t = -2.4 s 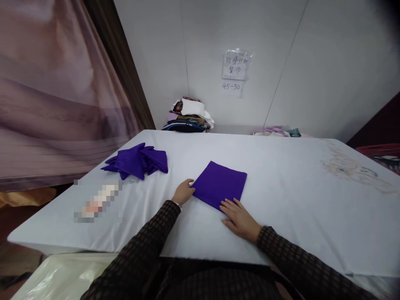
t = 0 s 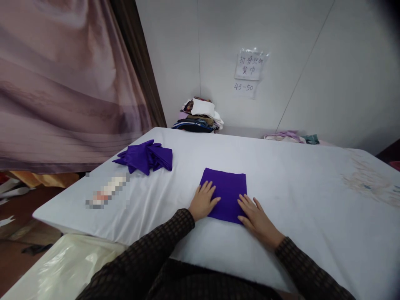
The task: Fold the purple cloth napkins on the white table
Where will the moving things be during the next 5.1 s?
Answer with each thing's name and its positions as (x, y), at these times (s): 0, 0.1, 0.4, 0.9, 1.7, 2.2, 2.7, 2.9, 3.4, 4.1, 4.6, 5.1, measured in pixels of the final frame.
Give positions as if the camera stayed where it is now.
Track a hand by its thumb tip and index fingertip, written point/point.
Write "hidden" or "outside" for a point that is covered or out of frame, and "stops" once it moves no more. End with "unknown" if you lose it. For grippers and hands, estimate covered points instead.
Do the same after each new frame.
left hand: (221, 200)/(219, 189) (215, 200)/(212, 187) (207, 187)/(205, 180) (207, 174)/(206, 172) (205, 183)/(203, 185) (212, 191)/(209, 186) (249, 223)/(247, 203) (249, 224)/(248, 202) (226, 185)/(225, 177) (209, 197)/(207, 186) (209, 186)/(208, 177) (214, 168)/(212, 161)
right hand: (240, 216)/(236, 201) (238, 224)/(234, 206) (239, 225)/(234, 208) (245, 223)/(235, 215) (228, 231)/(226, 213) (241, 214)/(239, 199) (242, 188)/(243, 178) (245, 181)/(247, 173) (233, 193)/(237, 182) (233, 206)/(237, 192) (237, 211)/(241, 196) (243, 204)/(248, 193)

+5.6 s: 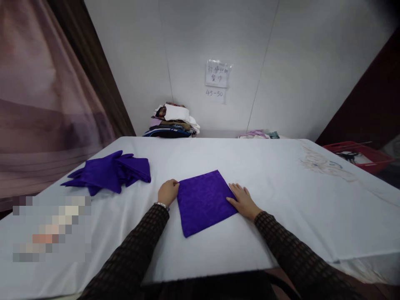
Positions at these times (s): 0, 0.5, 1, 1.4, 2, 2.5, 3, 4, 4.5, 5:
left hand: (179, 182)/(179, 183) (215, 182)/(218, 175) (215, 182)/(217, 175) (216, 182)/(218, 174) (227, 206)/(225, 190) (199, 192)/(191, 182) (204, 189)/(197, 179) (194, 187)/(184, 180) (198, 188)/(187, 179) (205, 198)/(196, 187)
right hand: (228, 198)/(229, 185) (217, 187)/(217, 176) (223, 203)/(223, 189) (241, 217)/(238, 201) (208, 183)/(209, 174) (207, 185)/(210, 175) (207, 185)/(209, 175) (197, 185)/(198, 177) unknown

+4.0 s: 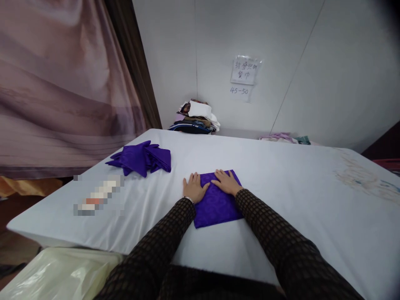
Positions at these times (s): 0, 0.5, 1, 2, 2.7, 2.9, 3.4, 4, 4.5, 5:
left hand: (208, 183)/(200, 175) (213, 184)/(202, 174) (218, 195)/(210, 183) (217, 223)/(211, 202) (209, 184)/(202, 176) (209, 185)/(202, 177) (209, 186)/(202, 177) (217, 180)/(209, 172) unknown

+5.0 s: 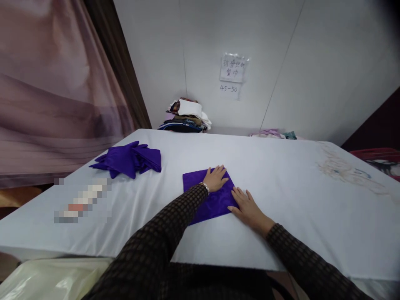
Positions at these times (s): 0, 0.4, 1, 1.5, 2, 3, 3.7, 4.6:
purple square cloth napkin: (211, 193) (211, 193) (211, 193) (211, 193) (211, 193) (217, 149) (212, 198) (212, 198)
left hand: (227, 178)/(225, 169) (229, 180)/(227, 171) (229, 179)/(227, 171) (229, 179)/(227, 171) (210, 177)/(207, 169) (201, 149)/(199, 148) (206, 214)/(206, 210) (200, 186)/(199, 181)
right hand: (229, 207)/(230, 191) (233, 215)/(232, 198) (227, 200)/(227, 185) (244, 229)/(241, 209) (220, 197)/(223, 183) (235, 148)/(231, 149) (243, 213)/(230, 207) (220, 188)/(226, 178)

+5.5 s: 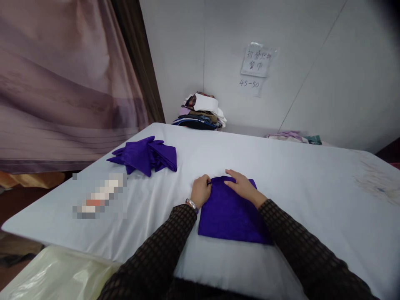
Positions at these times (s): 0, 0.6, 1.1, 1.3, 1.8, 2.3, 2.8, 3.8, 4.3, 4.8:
left hand: (209, 184)/(211, 183) (213, 178)/(212, 175) (213, 175)/(210, 171) (214, 176)/(210, 171) (214, 178)/(211, 171) (214, 177)/(211, 171) (215, 178)/(212, 172) (216, 179)/(215, 173) (217, 179)/(215, 172) (219, 181)/(216, 171)
right hand: (227, 182)/(225, 171) (221, 179)/(217, 179) (222, 179)/(218, 179) (222, 179)/(218, 180) (219, 180)/(219, 181) (218, 182)/(218, 184) (221, 180)/(220, 181) stops

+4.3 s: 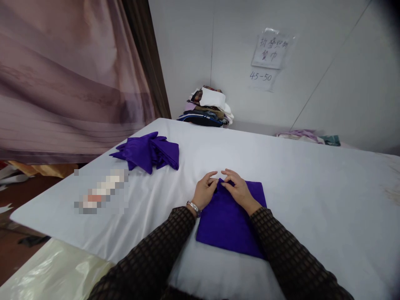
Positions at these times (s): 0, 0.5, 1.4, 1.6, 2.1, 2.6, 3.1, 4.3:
left hand: (219, 180)/(218, 173) (222, 184)/(219, 172) (223, 185)/(219, 181) (220, 182)/(218, 187) (214, 177)/(212, 181) stops
right hand: (223, 183)/(224, 185) (224, 183)/(223, 182) (224, 183)/(222, 185) (224, 183)/(221, 181) (245, 203)/(242, 192) (259, 189)/(259, 185) (257, 181)/(257, 183) (259, 186)/(259, 186)

